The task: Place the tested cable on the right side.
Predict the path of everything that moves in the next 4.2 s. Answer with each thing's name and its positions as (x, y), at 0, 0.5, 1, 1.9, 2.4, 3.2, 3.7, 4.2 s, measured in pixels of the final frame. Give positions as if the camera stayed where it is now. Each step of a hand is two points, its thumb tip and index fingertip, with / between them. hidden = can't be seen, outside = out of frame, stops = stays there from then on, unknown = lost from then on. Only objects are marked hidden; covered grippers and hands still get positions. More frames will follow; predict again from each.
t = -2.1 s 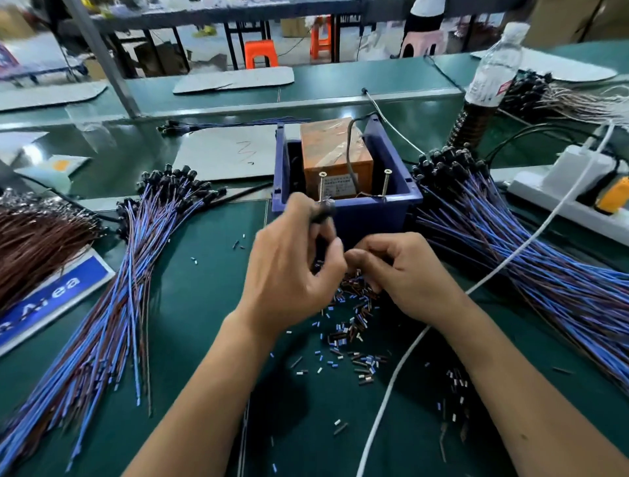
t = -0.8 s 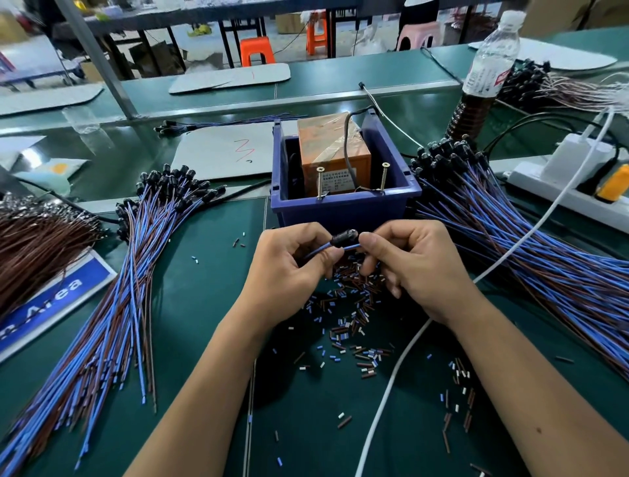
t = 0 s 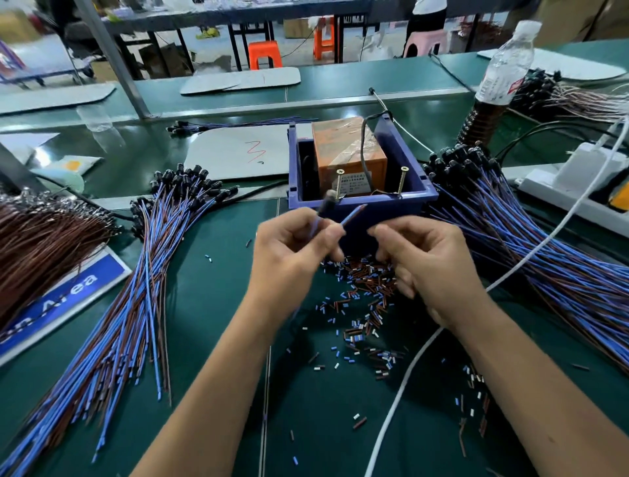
blue and brown cable with black lamp socket: (325, 207) (342, 211) (296, 203) (306, 206) (624, 281) (564, 167) (535, 213) hidden
left hand: (337, 231)/(335, 246) (346, 225)/(350, 245) (322, 216)/(323, 205) (319, 217)/(328, 202) outside (523, 133)/(531, 128) (500, 183)/(503, 196) (283, 214)/(293, 233)
right hand: (378, 234)/(371, 235) (392, 216)/(381, 228) (426, 201)/(418, 200) (422, 202)/(412, 194) outside (621, 212)/(612, 215) (564, 247)/(568, 240) (308, 247)/(308, 253)

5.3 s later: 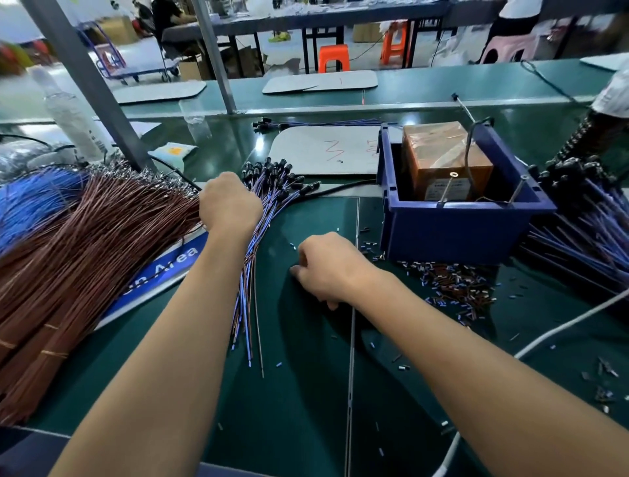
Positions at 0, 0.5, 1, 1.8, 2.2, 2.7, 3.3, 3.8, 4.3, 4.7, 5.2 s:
blue and brown cable with black lamp socket: hidden (309, 140) (410, 223) (493, 255) (491, 251) (484, 219) (384, 191) (396, 191) (391, 191) (493, 152) outside
right hand: (296, 261)/(310, 271) (297, 167)/(307, 186) (483, 228)/(501, 251) (488, 243)/(492, 255) (483, 253)/(486, 266) (472, 243)/(470, 234) (531, 220)/(521, 230) (542, 204)/(534, 198) (541, 206)/(530, 200) outside outside

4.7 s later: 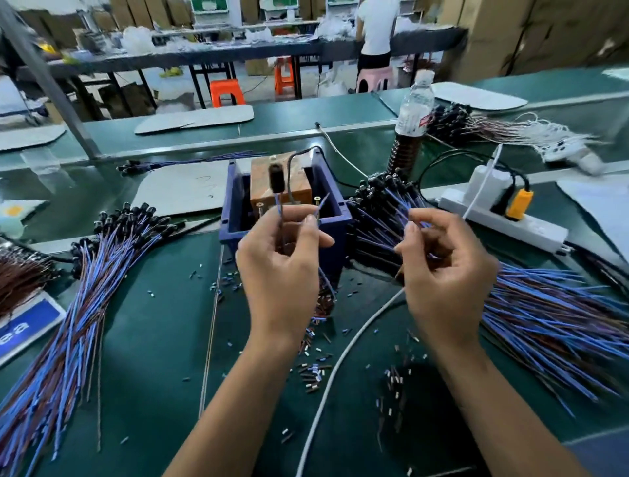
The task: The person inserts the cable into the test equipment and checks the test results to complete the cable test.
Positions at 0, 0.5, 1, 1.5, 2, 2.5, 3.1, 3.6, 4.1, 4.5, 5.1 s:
blue and brown cable with black lamp socket: (277, 184) (545, 248) (462, 209) hidden hidden hidden hidden hidden hidden hidden hidden
blue and brown cable with black lamp socket: hidden hidden hidden hidden hidden hidden (119, 225) (117, 266) (231, 255) (322, 263) (290, 251)
left hand: (309, 217)/(319, 216) (521, 248)/(541, 242) (425, 166)/(443, 190) (427, 206)/(395, 250) (138, 257)/(141, 289) (92, 269)/(80, 275) (120, 227)/(113, 228) unknown
right hand: (417, 223)/(415, 214) (614, 226)/(597, 229) (502, 234)/(495, 235) (463, 216)/(468, 227) (183, 324)/(187, 316) (146, 312)/(162, 303) (143, 312)/(155, 317) (114, 234)/(87, 257) (297, 249)/(303, 252) (299, 260)/(292, 266) (303, 251)/(311, 266)

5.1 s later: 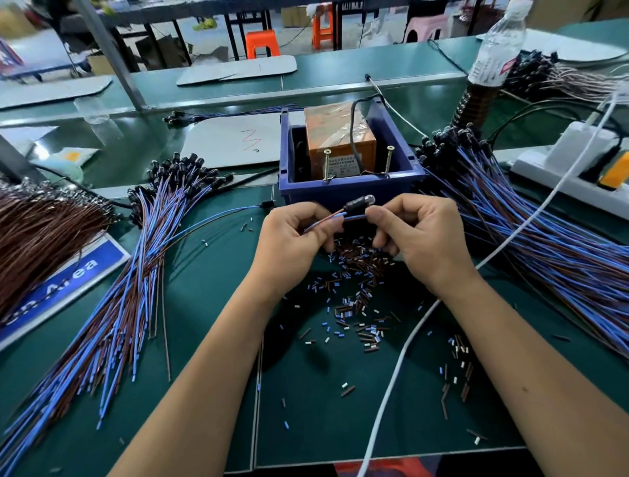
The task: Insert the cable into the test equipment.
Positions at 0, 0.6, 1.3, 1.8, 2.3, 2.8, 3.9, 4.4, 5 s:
blue and brown cable with black lamp socket: (352, 207) (302, 171) (367, 197) (364, 182) (338, 247) (346, 255) (343, 281) (351, 287) (346, 266)
left hand: (339, 217)/(339, 233) (325, 202)/(332, 222) (348, 210)/(355, 201) (354, 212)/(354, 216) (318, 187)/(319, 193) (305, 189)/(314, 184) (291, 173)/(321, 201) (347, 200)/(343, 192) (310, 191)/(315, 187)
right hand: (367, 207)/(373, 225) (402, 185)/(396, 203) (351, 218)/(352, 232) (351, 226)/(349, 233) (389, 186)/(380, 198) (401, 184)/(396, 193) (350, 213)/(349, 224) (346, 218)/(343, 227) (405, 186)/(408, 173)

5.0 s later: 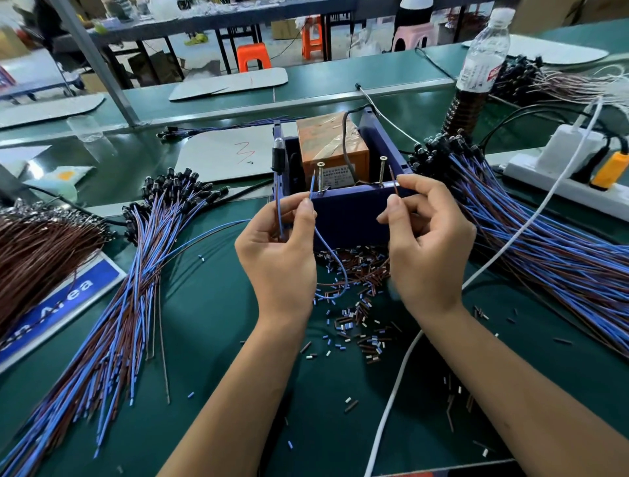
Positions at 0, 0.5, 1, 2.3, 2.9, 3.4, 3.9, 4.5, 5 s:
blue and brown cable with black lamp socket: (344, 277) (343, 277) (342, 278) (599, 194) (535, 200) hidden hidden hidden hidden
blue and brown cable with black lamp socket: (199, 239) (199, 239) (199, 239) (199, 239) (199, 239) (199, 239) (199, 239) (225, 209) (173, 183)
left hand: (304, 204)/(310, 200) (307, 205)/(313, 201) (307, 205)/(315, 202) (566, 181)/(581, 171) (487, 132)/(487, 174) (501, 175)/(471, 205) (258, 253)/(252, 269) (209, 214)/(205, 220) (102, 123)/(104, 124)
right hand: (398, 195)/(401, 182) (398, 197)/(392, 186) (400, 196)/(393, 186) outside (577, 226)/(580, 235) (577, 224)/(577, 220) (273, 239)/(270, 241) (203, 273)/(209, 253) (171, 198)/(161, 224)

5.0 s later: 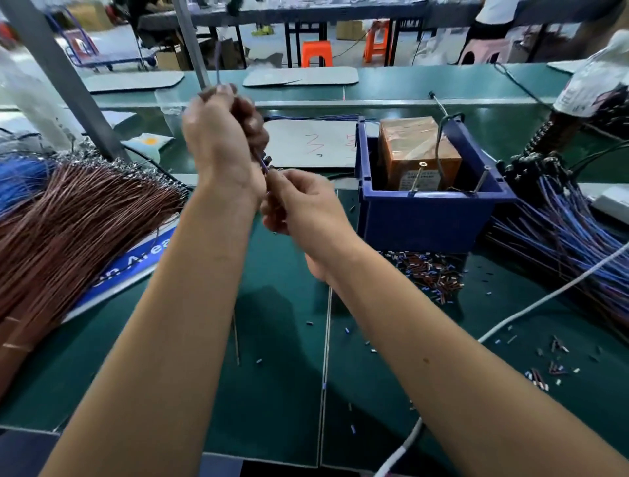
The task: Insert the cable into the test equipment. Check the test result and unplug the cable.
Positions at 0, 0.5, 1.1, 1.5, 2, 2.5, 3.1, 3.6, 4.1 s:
blue and brown cable with black lamp socket: (261, 162) (330, 213) (386, 222) (387, 218) (388, 207) (413, 204) (370, 178) (364, 180) (378, 176)
left hand: (225, 97)/(230, 98) (289, 108)/(312, 140) (410, 227)/(391, 246) (413, 230)/(400, 247) (430, 221)/(428, 242) (440, 234)/(444, 229) (416, 213)/(415, 214) (398, 190)/(404, 203) (404, 187)/(405, 200)
right hand: (271, 175)/(262, 198) (396, 217)/(398, 225) (447, 246)/(447, 245) (449, 244)/(447, 250) (438, 238)/(435, 236) (434, 242)/(441, 253) (459, 222)/(458, 231) (493, 201)/(485, 203) (504, 200)/(493, 199)

